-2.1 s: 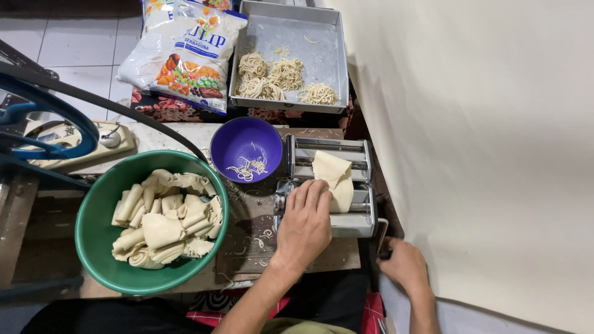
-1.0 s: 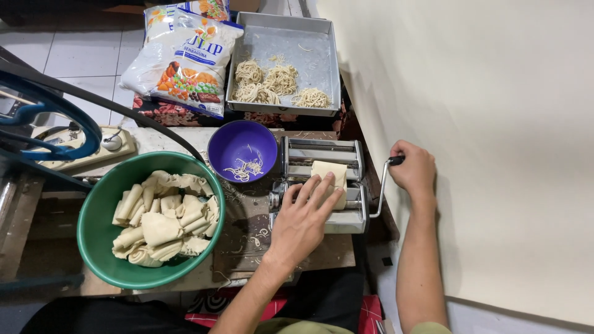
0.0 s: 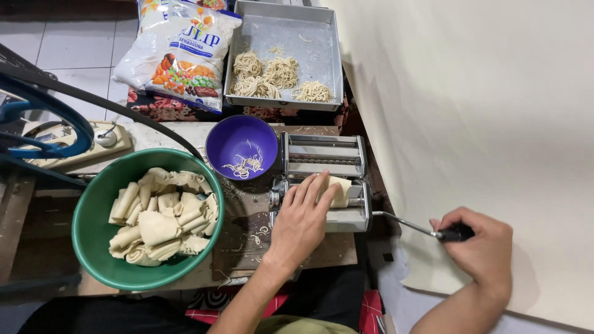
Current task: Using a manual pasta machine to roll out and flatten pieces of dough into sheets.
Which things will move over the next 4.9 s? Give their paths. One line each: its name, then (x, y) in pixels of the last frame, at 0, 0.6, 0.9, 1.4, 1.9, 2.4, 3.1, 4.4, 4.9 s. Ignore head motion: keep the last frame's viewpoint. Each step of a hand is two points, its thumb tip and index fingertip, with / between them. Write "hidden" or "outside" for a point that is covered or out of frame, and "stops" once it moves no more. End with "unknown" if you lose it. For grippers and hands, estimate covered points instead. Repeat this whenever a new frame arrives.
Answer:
pale dough sheet: (338, 192) (338, 198) (339, 201) (341, 208) (342, 210) (343, 209) hidden (323, 242) (318, 254)
metal crank handle with black grip: (422, 229) (377, 184) (378, 218) (408, 248) (406, 182) (377, 211) (408, 241) (384, 220) (384, 220)
left hand: (311, 206)/(334, 185) (316, 205)/(329, 177) (323, 202)/(329, 183) (328, 211)/(329, 199) (331, 211)/(327, 205) (332, 214)/(326, 207) (324, 211)/(324, 192) (317, 252)/(307, 239) (312, 259)/(299, 254)
right hand: (432, 224)/(442, 233) (383, 175)/(379, 169) (375, 235)/(377, 215) (437, 274)/(430, 268) (425, 166)/(427, 165) (377, 208)/(375, 200) (442, 266)/(435, 262) (377, 255)/(376, 253) (335, 253)/(332, 271)

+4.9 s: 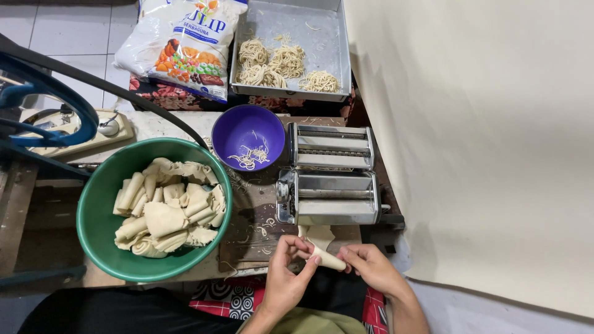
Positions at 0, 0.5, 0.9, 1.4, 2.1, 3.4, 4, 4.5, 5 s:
pale dough sheet: (323, 250) (320, 250) (316, 251) (311, 252) (310, 249) (346, 203) (346, 193) (353, 201) (352, 207)
left hand: (318, 256)/(305, 250) (314, 263)/(300, 250) (312, 264)/(301, 252) (302, 259)/(290, 252) (306, 262)/(300, 256) (342, 212)/(338, 228) (347, 208)/(352, 193) (358, 194)/(371, 185) (368, 180)/(383, 177)
right hand: (340, 249)/(336, 266) (343, 249)/(333, 252) (332, 262)/(326, 249) (318, 240)/(317, 235) (314, 246)/(316, 242) (354, 225)/(364, 196) (354, 210)/(361, 203) (352, 228)/(366, 210) (357, 233)/(332, 223)

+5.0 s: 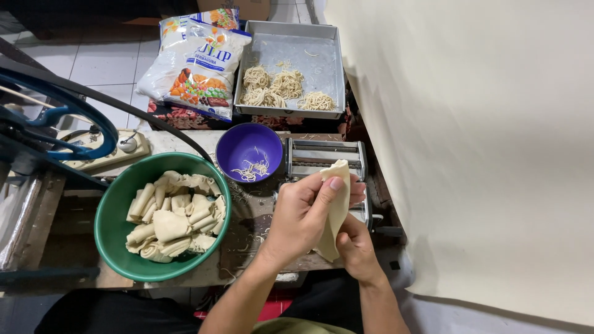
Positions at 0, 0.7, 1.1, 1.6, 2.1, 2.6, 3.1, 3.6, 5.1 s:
pale dough sheet: (334, 210) (333, 213) (332, 211) (338, 197) (340, 155) (331, 174) stops
metal crank handle with black grip: (383, 227) (383, 227) (383, 227) (383, 227) (383, 227) (383, 227) (383, 226) (383, 226) (411, 241)
left hand: (339, 181)/(357, 180) (335, 172)/(358, 180) (338, 162)/(356, 168) (344, 153)/(362, 156) (345, 89)/(359, 99) (312, 187)/(311, 171) (319, 205)/(316, 167) (325, 210)/(323, 181) (331, 213)/(313, 179)
right hand: (342, 235)/(322, 228) (332, 232)/(315, 236) (323, 245)/(309, 245) (330, 236)/(322, 247) (349, 192)/(326, 203) (324, 198)/(327, 177) (335, 197)/(336, 188) (391, 230)/(383, 229) (454, 226)/(440, 252)

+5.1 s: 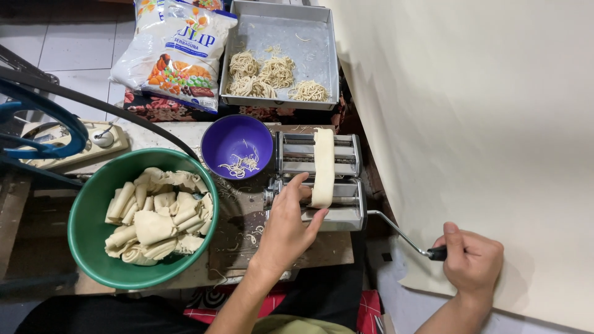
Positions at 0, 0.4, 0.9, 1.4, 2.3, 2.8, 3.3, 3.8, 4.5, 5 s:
metal crank handle with black grip: (407, 238) (412, 217) (407, 194) (392, 177) (381, 236) (409, 224) (383, 177) (377, 216) (401, 241) (394, 180)
left hand: (326, 211)/(307, 175) (330, 174)/(306, 151) (340, 158)/(314, 139) (334, 169)/(311, 132) (331, 172)/(327, 157) (324, 177)/(325, 162) (311, 188)/(324, 158) (309, 187)/(319, 155) (322, 179)/(322, 160) (305, 191)/(322, 157)
right hand: (451, 223)/(436, 248) (458, 187)/(439, 212) (448, 149)/(428, 177) (417, 127)/(404, 151) (391, 241)/(402, 272) (465, 203)/(439, 226) (402, 133)/(394, 154) (377, 210)/(383, 235) (443, 235)/(428, 256) (428, 133)/(414, 157)

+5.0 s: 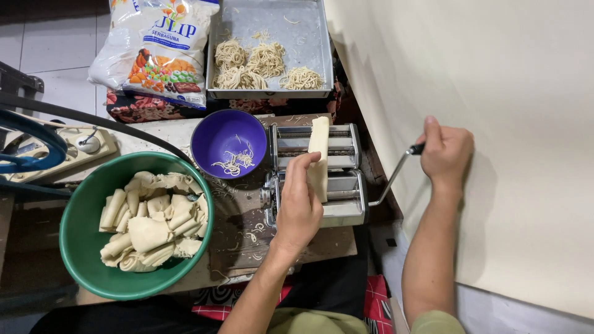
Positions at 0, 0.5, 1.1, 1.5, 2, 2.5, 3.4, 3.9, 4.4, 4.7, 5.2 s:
pale dough sheet: (319, 158) (317, 165) (314, 166) (314, 166) (311, 171) (308, 173) (313, 179) (315, 181) (317, 188) (316, 196) (319, 197)
metal crank handle with black grip: (395, 173) (375, 206) (409, 211) (384, 170) (379, 224) (413, 223) (375, 207) (400, 236) (401, 174) (374, 182) (386, 230)
left hand: (302, 189)/(318, 153) (297, 188)/(319, 161) (313, 179)/(317, 155) (317, 185)/(321, 155) (318, 182)/(322, 155) (323, 184)/(313, 145) (314, 187)/(322, 152) (314, 188)/(323, 156) (316, 201)/(336, 168) (317, 203)/(338, 170) (310, 195)/(333, 172)
right hand: (430, 119)/(416, 145) (377, 202)/(385, 226) (459, 179)/(443, 201) (397, 121)/(394, 147) (386, 222)/(401, 247) (475, 205)/(443, 219) (382, 204)/(387, 230) (446, 241)/(424, 256) (439, 122)/(421, 151) (382, 145)/(379, 164) (408, 235)/(395, 248)

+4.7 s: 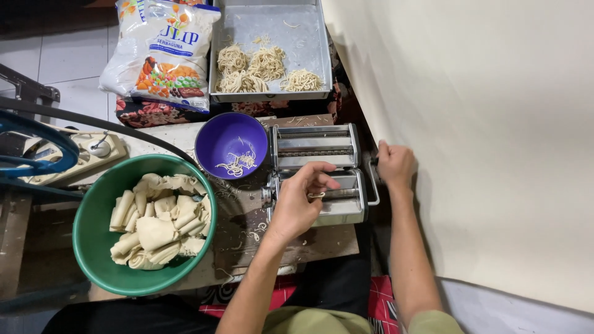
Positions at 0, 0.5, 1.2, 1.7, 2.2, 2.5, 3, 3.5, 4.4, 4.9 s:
pale dough sheet: (316, 194) (318, 195) (311, 202) (312, 202) (312, 222) (311, 235) (313, 248) (331, 242) (350, 207) (351, 208)
metal crank handle with black grip: (373, 180) (384, 227) (409, 181) (391, 168) (374, 201) (374, 208) stops
left hand: (316, 201)/(335, 168) (308, 193)/(329, 170) (278, 251)/(263, 237) (301, 235)/(296, 230) (304, 227)/(302, 221) (308, 245)/(308, 243) (313, 271)/(309, 269) (306, 272)/(308, 261) (262, 197)/(268, 183) (261, 199)/(270, 183)
right hand: (382, 143)/(380, 163) (409, 233)/(396, 246) (462, 147)/(435, 167) (425, 117)/(408, 139) (376, 191)/(385, 213) (386, 219)/(384, 211) (321, 260)/(327, 268) (347, 251)/(349, 252) (362, 214)/(361, 210) (362, 213)/(360, 212)

